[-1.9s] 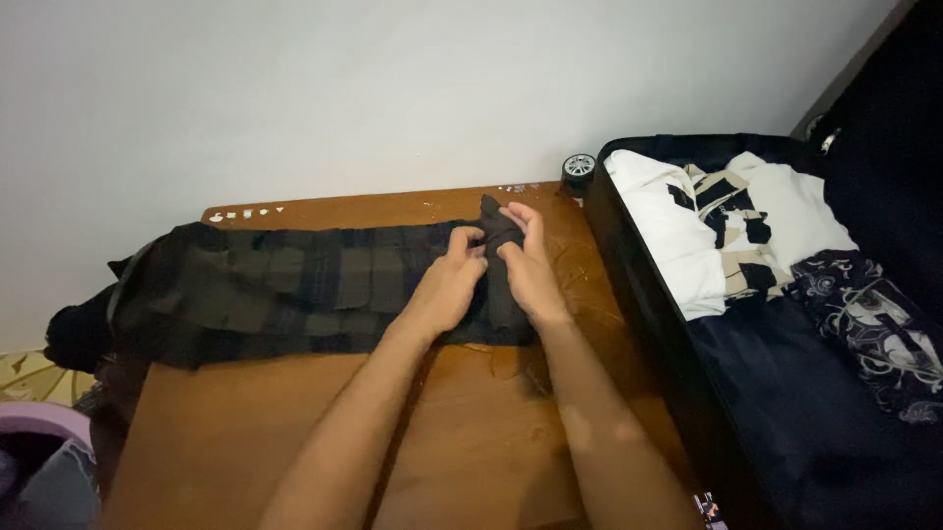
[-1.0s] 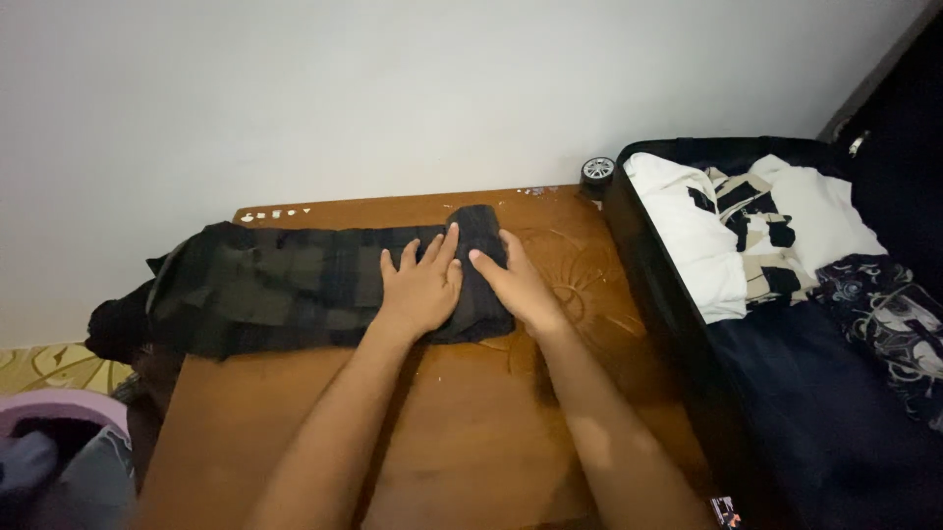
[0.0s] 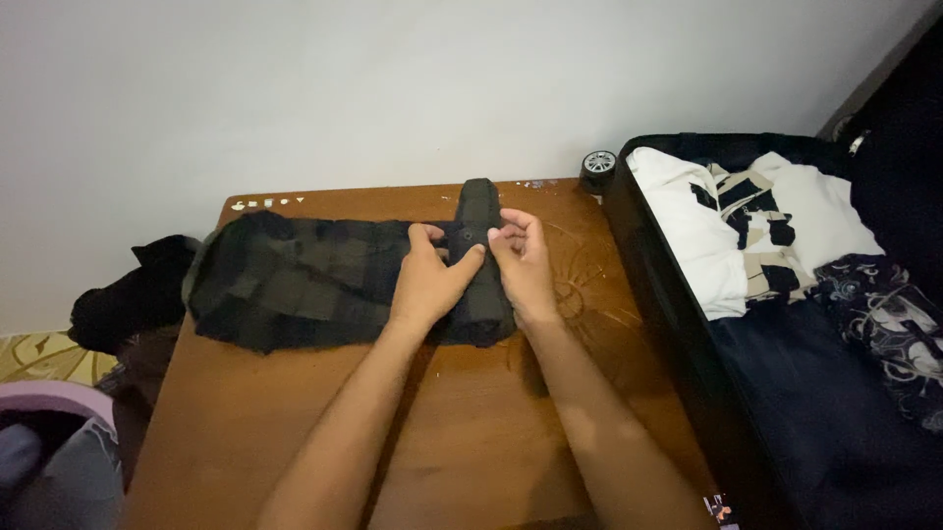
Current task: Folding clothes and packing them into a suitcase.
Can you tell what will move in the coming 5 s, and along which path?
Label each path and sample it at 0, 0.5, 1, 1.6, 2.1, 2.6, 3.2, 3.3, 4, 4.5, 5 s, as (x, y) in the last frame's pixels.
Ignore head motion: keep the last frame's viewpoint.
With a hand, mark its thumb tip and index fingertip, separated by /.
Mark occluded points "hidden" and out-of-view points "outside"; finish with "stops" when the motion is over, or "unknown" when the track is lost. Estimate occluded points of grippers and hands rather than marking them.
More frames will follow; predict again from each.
dark plaid shirt: (354, 280) (350, 283) (361, 277) (329, 282) (316, 273) (317, 275) (321, 275) (325, 279) (317, 273) (289, 280) (279, 278)
left hand: (480, 250)/(436, 237) (446, 258)/(442, 225) (445, 251)/(448, 238) (459, 267)/(409, 241) (378, 247)/(365, 232) (356, 253)/(355, 212) (345, 252)/(344, 247) (347, 264)/(339, 265) (334, 263)/(327, 232) (273, 234)/(285, 252) (241, 239)/(247, 241)
right hand: (491, 233)/(500, 215) (455, 255)/(478, 219) (465, 245)/(489, 217) (463, 224)/(462, 198) (388, 232)/(392, 195) (372, 243)/(398, 181) (381, 244)/(374, 206) (376, 254)/(366, 216) (344, 254)/(391, 203) (300, 239)/(333, 199) (271, 267)/(351, 224)

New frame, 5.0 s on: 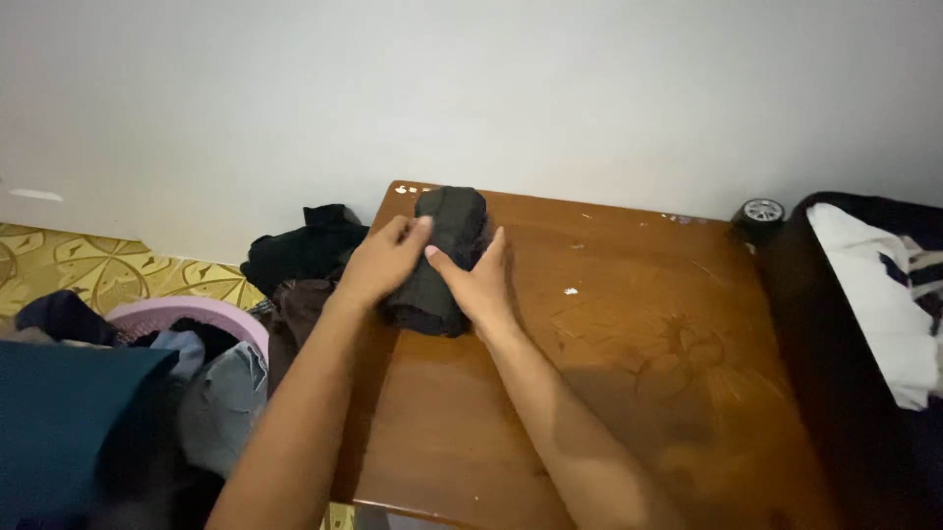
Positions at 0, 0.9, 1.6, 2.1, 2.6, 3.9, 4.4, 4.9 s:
dark plaid shirt: (441, 262) outside outside outside outside outside hidden hidden
left hand: (418, 222)/(416, 224) outside outside outside outside (736, 245)/(709, 203) (382, 263)/(346, 244) (241, 280)/(231, 273)
right hand: (434, 251)/(504, 226) outside outside outside outside (798, 218)/(834, 197) (410, 261)/(429, 227) (310, 256)/(304, 238)

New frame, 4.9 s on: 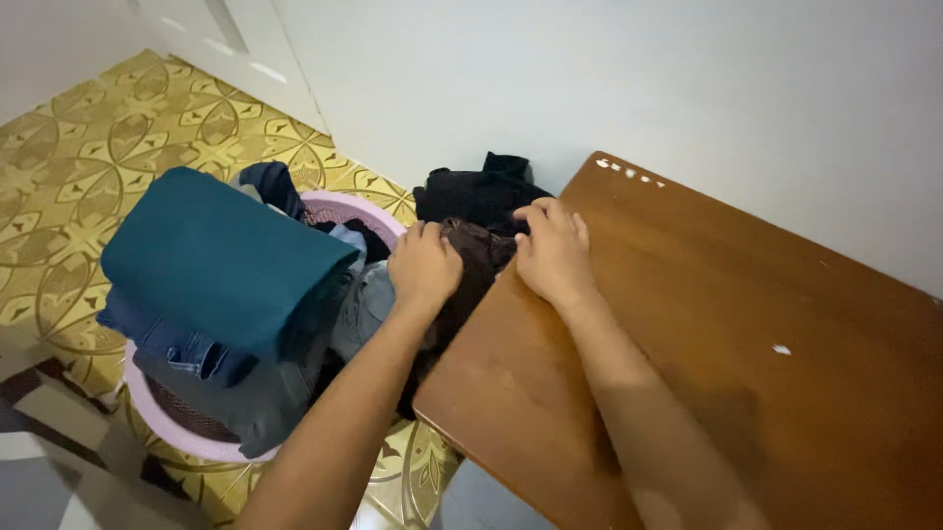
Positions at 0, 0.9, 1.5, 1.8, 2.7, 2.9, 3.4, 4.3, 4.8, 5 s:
teal button shirt with black trim: (224, 258) (224, 258) (215, 276) (239, 271) (296, 241) (357, 199) (385, 228) (379, 232) (439, 227) (436, 222)
left hand: (445, 238)/(436, 228) (409, 261)/(398, 244) (382, 317)/(377, 306) (234, 244)/(211, 243) (304, 240)/(246, 228) (334, 245)/(328, 206) (246, 218)/(306, 216) (299, 209)/(316, 184) (453, 224)/(430, 182) (430, 243)/(407, 189)
right hand: (520, 236)/(519, 216) (429, 254)/(415, 237) (292, 265)/(306, 232) (294, 261)/(310, 233) (312, 262)/(313, 214) (354, 217)/(359, 191) (435, 196)/(376, 170) (425, 218)/(384, 208) (465, 207)/(413, 180) (458, 202)/(426, 193)

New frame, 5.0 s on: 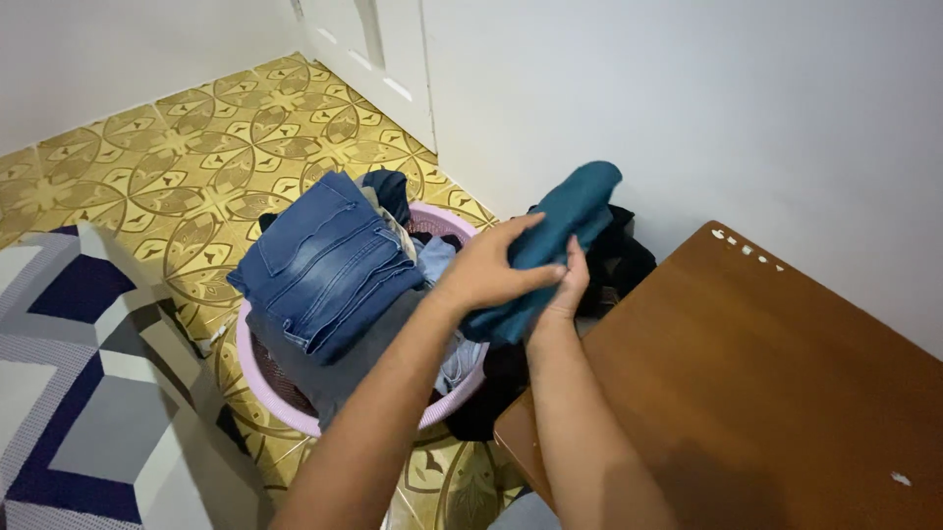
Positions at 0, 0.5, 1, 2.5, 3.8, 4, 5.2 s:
teal button shirt with black trim: (545, 250) (521, 236) (498, 248) (863, 432) (843, 416) (846, 425) outside
left hand: (554, 267)/(539, 214) (513, 264)/(469, 206) (433, 224)/(434, 220) (772, 297)/(777, 304) outside outside outside
right hand: (576, 236)/(545, 221) (564, 224)/(522, 205) (558, 227)/(519, 210) outside outside outside outside

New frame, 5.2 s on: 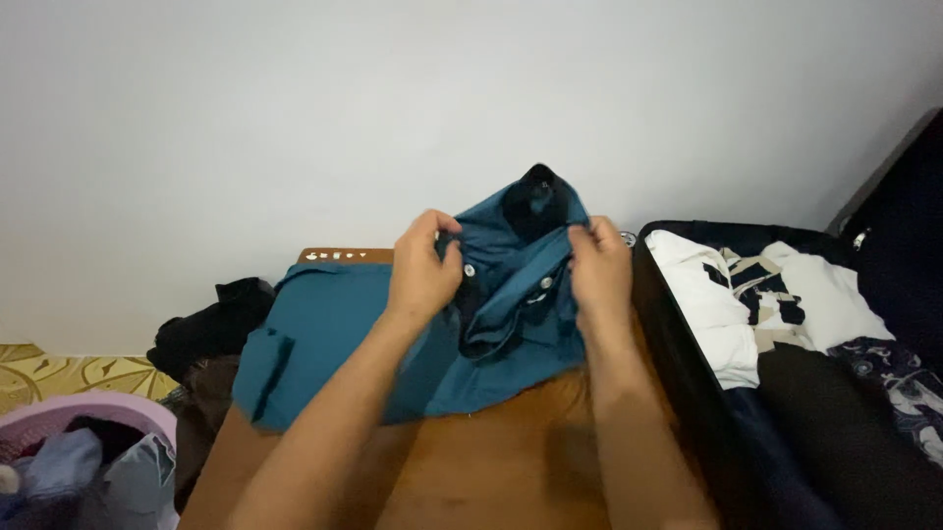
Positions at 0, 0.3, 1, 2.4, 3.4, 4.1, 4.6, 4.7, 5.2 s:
teal button shirt with black trim: (442, 317) (439, 265) (458, 239) (452, 148) (498, 116) (456, 117) (494, 148) (499, 187) (496, 290)
left hand: (453, 242)/(453, 227) (413, 147)/(417, 139) (363, 116)/(350, 96) outside outside outside (360, 27)/outside (370, 87)/(286, 16) (428, 321)/(407, 264)
right hand: (572, 226)/(566, 237) (615, 155)/(604, 155) (587, 148)/(607, 132) outside/(664, 0) outside outside (616, 39)/outside (590, 100)/(633, 31) (510, 253)/(522, 237)

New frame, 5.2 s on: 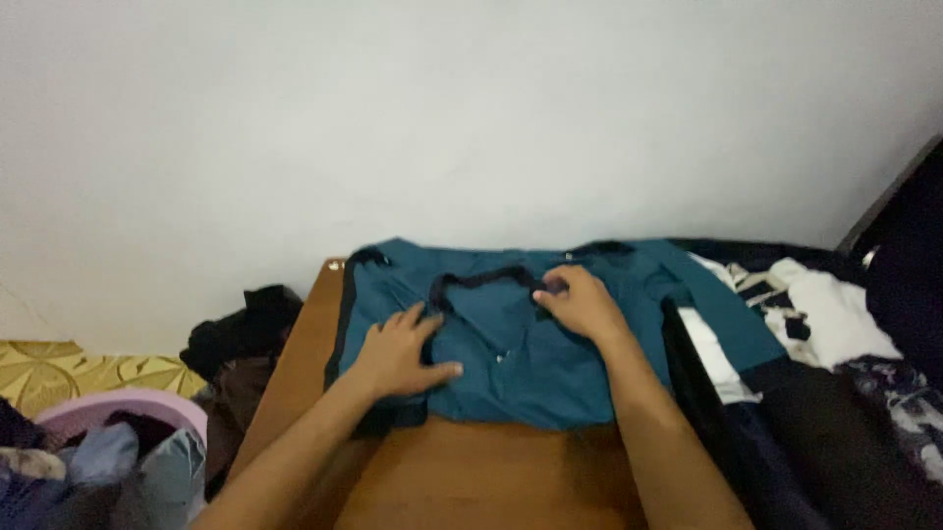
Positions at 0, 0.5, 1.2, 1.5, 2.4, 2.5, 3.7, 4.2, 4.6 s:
teal button shirt with black trim: (523, 336) (506, 357) (499, 366) (499, 366) (492, 368) (494, 368) (493, 361) (492, 368) (493, 374)
left hand: (455, 369)/(434, 309) (458, 347)/(456, 341) (426, 303)/(422, 293) (444, 353)/(467, 332) (457, 331)/(452, 311) (481, 376)/(480, 366) (508, 401)/(492, 389) (502, 410)/(484, 408) (506, 414)/(486, 414)
right hand: (536, 297)/(548, 280) (503, 373)/(513, 368) (518, 399)/(515, 388) (527, 403)/(517, 395) (511, 388)/(509, 384) (507, 373)/(505, 368) (516, 368)/(510, 361) (515, 338)/(526, 310) (541, 299)/(539, 293)

